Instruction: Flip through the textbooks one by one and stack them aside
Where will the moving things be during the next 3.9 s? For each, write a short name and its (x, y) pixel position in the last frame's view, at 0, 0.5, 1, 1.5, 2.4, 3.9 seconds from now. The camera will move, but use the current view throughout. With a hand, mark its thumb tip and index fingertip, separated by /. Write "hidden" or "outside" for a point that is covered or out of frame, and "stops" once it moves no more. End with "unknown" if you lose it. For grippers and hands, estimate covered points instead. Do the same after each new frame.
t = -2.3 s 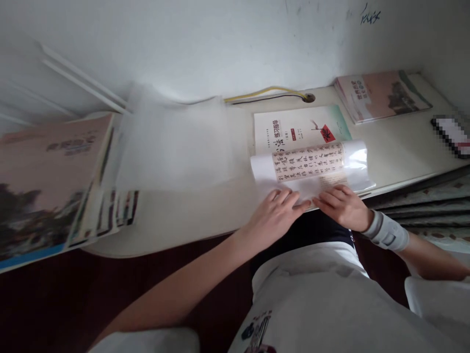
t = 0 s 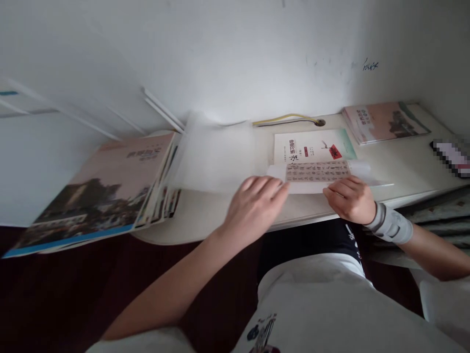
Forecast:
white and green calligraphy textbook in clear jacket: (316, 163) (318, 161) (312, 164) (303, 151) (316, 167) (318, 172)
left hand: (280, 195)/(288, 195) (317, 193)/(320, 200) (265, 222)/(273, 231) (235, 164)/(245, 172) (284, 147)/(280, 149) (290, 151)/(286, 145)
right hand: (330, 195)/(324, 194) (340, 193)/(335, 195) (347, 216)/(342, 216) (375, 161)/(369, 166) (348, 146)/(356, 153) (349, 160)/(351, 149)

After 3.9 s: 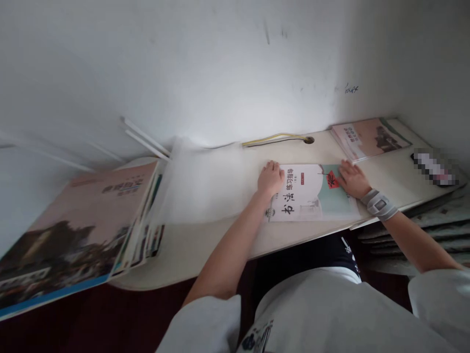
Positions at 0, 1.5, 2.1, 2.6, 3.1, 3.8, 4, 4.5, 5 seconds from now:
white and green calligraphy textbook in clear jacket: (311, 191) (368, 137) (371, 135) (368, 138) stops
clear plastic book cover: (204, 183) (204, 183) (204, 183) (199, 187) (278, 144) (286, 191) (280, 192) (291, 189) (291, 189)
pink history textbook with castle picture: (77, 230) (77, 230) (77, 230) (77, 230) (77, 230) (77, 230) (77, 230) (88, 228) (22, 189)
left hand: (281, 170)/(278, 163) (291, 221)/(288, 206) (270, 209)/(268, 196) (240, 205)/(242, 207) (273, 228)/(283, 218) (233, 231)/(228, 222) (216, 228)/(206, 220) (125, 245)/(124, 239) outside
right hand: (340, 175)/(341, 163) (394, 124)/(395, 124) (357, 155)/(356, 145) (334, 178)/(332, 167) unknown

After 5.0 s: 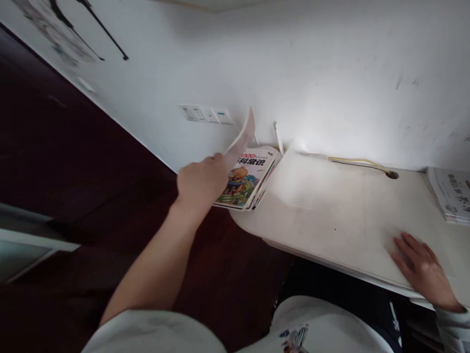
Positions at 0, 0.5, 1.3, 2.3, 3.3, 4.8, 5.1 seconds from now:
pink history textbook with castle picture: (236, 147) (341, 184) (332, 203) (333, 203) (344, 205) (350, 203) (350, 203)
left hand: (221, 166)/(222, 167) (308, 187)/(309, 182) (311, 224)/(296, 211) (312, 221)/(307, 205) (381, 239)/(379, 206) (391, 252)/(398, 249) (395, 253)/(403, 248)
right hand: (395, 258)/(394, 240) (393, 254)/(393, 239) (395, 255)/(393, 240) (378, 249)/(377, 232) (397, 221)/(408, 209) (413, 250)/(418, 240) (416, 249)/(417, 240)

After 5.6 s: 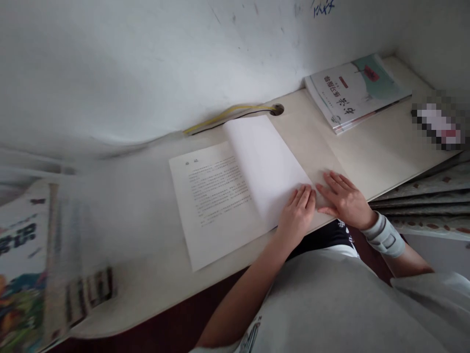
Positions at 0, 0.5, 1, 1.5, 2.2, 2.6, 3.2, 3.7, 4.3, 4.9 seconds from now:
pink history textbook with castle picture: (239, 188) (240, 189) (240, 188) (239, 189) (243, 189) (247, 193) (250, 191) stops
left hand: (311, 205)/(314, 193) (312, 205)/(316, 192) (311, 205)/(315, 192) (311, 203)/(316, 192) (319, 206)/(323, 193) (322, 211)/(325, 204) (285, 139)/(278, 125) (294, 152)/(281, 140) (297, 148)/(284, 133) (297, 150)/(287, 129)
right hand: (319, 211)/(317, 187) (320, 207)/(320, 183) (320, 215)/(318, 186) (322, 210)/(321, 184) (323, 216)/(323, 179) (322, 214)/(320, 185) (322, 211)/(318, 190) stops

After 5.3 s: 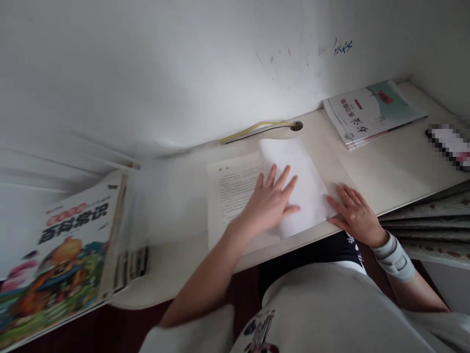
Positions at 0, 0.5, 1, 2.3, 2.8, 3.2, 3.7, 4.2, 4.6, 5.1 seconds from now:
clear plastic book cover: (283, 190) (282, 188) (278, 187) (277, 186) (277, 185) (277, 184) (281, 184) (285, 185) (285, 188) (283, 173)
pink history textbook with castle picture: (266, 193) (269, 195) (269, 194) (271, 192) (274, 191) (275, 189) (280, 189) (286, 187) (279, 189) (312, 179)
left hand: (298, 205)/(297, 180) (293, 227)/(304, 209) (296, 222)/(309, 208) (308, 215)/(318, 202) (313, 214)/(326, 201) (315, 212)/(327, 199) (327, 216)/(334, 200) (217, 223)/(196, 219) (216, 220)/(220, 219) (241, 170)/(240, 187)
right hand: (330, 219)/(328, 198) (340, 209)/(345, 184) (339, 211)/(342, 188) (337, 212)/(344, 188) (337, 212)/(342, 188) (337, 212)/(343, 187) (338, 211)/(343, 187) (317, 226)/(312, 204) (295, 241)/(292, 217) (329, 182)/(317, 172)

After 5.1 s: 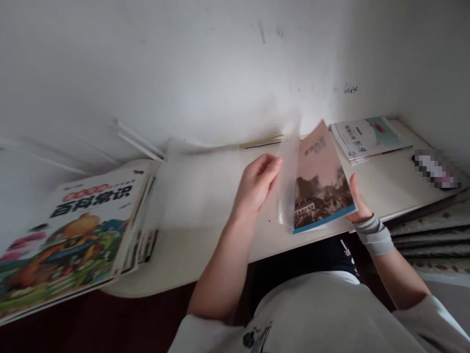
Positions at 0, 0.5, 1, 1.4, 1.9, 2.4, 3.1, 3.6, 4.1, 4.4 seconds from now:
clear plastic book cover: (297, 175) (316, 196) (316, 196) (313, 194) (315, 193) (313, 188) (315, 187) (311, 189) (300, 187) (301, 189)
pink history textbook with castle picture: (322, 182) (322, 194) (323, 193) (322, 192) (323, 191) (322, 185) (324, 184) (324, 187) (310, 185) (310, 187)
left hand: (285, 158)/(277, 173) (220, 221)/(215, 211) (306, 221)/(295, 204) (314, 234)/(304, 205) (316, 233)/(309, 206) (331, 226)/(332, 211) (326, 217)/(324, 223) (298, 226)/(293, 209) (268, 233)/(258, 216) (259, 229)/(264, 220)
right hand: (337, 184)/(325, 177) (346, 183)/(353, 162) (345, 191)/(351, 180) (351, 192)/(350, 184) (350, 191)/(351, 182) (354, 188)/(350, 183) (380, 179)/(370, 178) (320, 213)/(315, 190) (294, 228)/(279, 222) (290, 231)/(278, 223)

